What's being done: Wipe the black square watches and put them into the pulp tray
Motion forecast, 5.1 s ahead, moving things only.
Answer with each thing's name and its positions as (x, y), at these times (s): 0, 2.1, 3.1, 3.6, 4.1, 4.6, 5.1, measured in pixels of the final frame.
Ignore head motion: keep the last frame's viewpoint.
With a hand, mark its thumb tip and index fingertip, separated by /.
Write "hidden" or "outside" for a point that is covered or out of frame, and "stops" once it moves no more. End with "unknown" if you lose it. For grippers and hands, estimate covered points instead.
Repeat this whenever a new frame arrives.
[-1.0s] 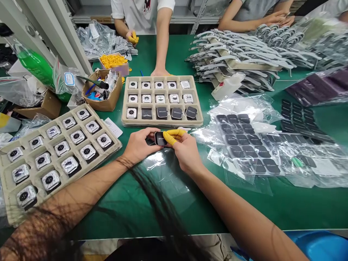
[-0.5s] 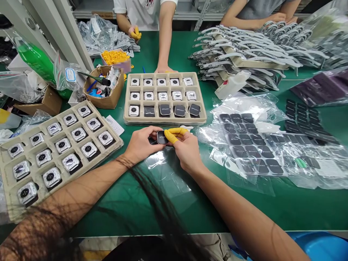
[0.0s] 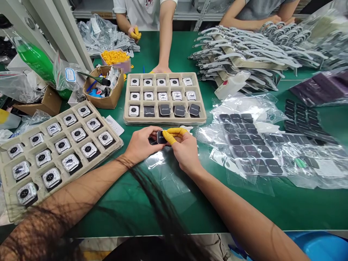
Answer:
beige pulp tray: (164, 98) hidden (175, 95) (160, 104) stops
black square watch: (162, 136) (149, 118) stops
black square watch: (134, 110) (134, 110) (134, 110) (134, 110) (131, 120) (166, 138) (166, 137)
left hand: (161, 145)/(163, 132) (159, 141)/(160, 136) (165, 151)/(163, 151) (170, 157)/(165, 157) unknown

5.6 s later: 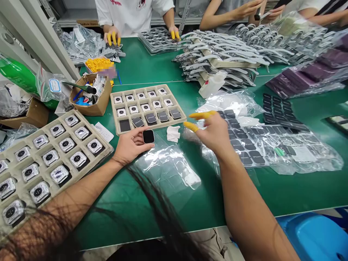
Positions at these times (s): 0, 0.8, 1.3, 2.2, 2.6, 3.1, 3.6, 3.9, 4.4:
black square watch: (148, 136) (145, 141) (147, 136) (151, 134) (147, 139) (147, 141) (138, 129) stops
small white wiping cloth: (173, 133) (146, 142) (195, 109) (220, 71) (153, 140) (152, 144) (163, 127) (164, 123) (164, 123)
black square screen film: hidden hidden hidden hidden hidden hidden (147, 148) (150, 139) (153, 142)
left hand: (160, 148)/(150, 130) (156, 151)/(153, 135) (155, 146)/(149, 132) (154, 145)/(147, 133) (154, 151)/(148, 135) (156, 152)/(150, 136) (152, 137)/(138, 126) stops
right hand: (183, 128)/(186, 124) (151, 138)/(149, 136) (196, 101)/(194, 102) (217, 73)/(220, 69) (157, 132)/(150, 133) (148, 138)/(149, 139) (150, 133)/(149, 127) (145, 145)/(143, 139) (150, 137)/(156, 139)

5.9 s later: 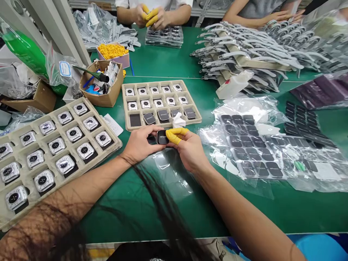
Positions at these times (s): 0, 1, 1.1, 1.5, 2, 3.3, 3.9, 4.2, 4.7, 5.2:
black square watch: (162, 137) (161, 137) (161, 137) (161, 137) (154, 140) (135, 118) stops
black square watch: (132, 106) (132, 106) (132, 106) (132, 106) (132, 106) (161, 136) (158, 130) (160, 133) stops
small white wiping cloth: (178, 121) (178, 121) (178, 121) (178, 121) (178, 121) (178, 121) (179, 120) (179, 122) (176, 123) (164, 140)
black square screen film: (163, 138) (162, 137) (161, 137) (161, 138) (155, 140) hidden hidden hidden hidden hidden
left hand: (160, 145)/(163, 131) (159, 146)/(162, 132) (159, 146)/(162, 132) (159, 146)/(163, 132) (164, 147)/(164, 129) (173, 150)/(166, 129) (173, 145)/(160, 123) (167, 146)/(162, 126) (165, 147)/(164, 127) (163, 148)/(164, 130)
right hand: (157, 134)/(167, 134) (157, 134)/(168, 135) (157, 134)/(168, 135) (157, 134)/(168, 135) (156, 127)/(163, 125) unknown

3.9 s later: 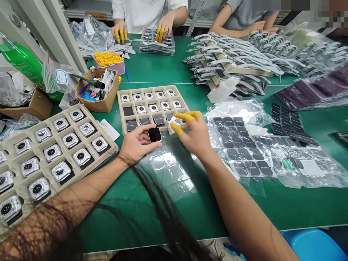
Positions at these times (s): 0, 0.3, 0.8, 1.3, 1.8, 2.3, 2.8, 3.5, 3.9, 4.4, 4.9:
black square watch: (154, 134) (156, 137) (156, 138) (156, 138) (157, 139) (145, 126) (148, 127) (147, 126) (151, 130) (155, 137) (157, 140)
small white wiping cloth: (175, 123) (174, 125) (171, 127) (160, 144) (162, 136) (185, 130) stops
left hand: (169, 148)/(156, 127) (163, 149)/(158, 130) (161, 150)/(160, 131) (160, 151)/(160, 134) (161, 152)/(160, 137) (157, 134)/(144, 119) (161, 136)/(146, 120) (159, 134)/(147, 118) (164, 140)/(150, 123) (156, 147)/(158, 131) (157, 148)/(159, 135)
right hand: (170, 129)/(171, 127) (178, 121)/(178, 122) (177, 121)/(175, 121) (154, 142)/(153, 142) (153, 139)/(154, 141) (148, 142)/(147, 136) (157, 144)/(157, 137) (161, 139)/(157, 141) (162, 139)/(160, 143) (159, 138)/(166, 136) (154, 137)/(164, 137)

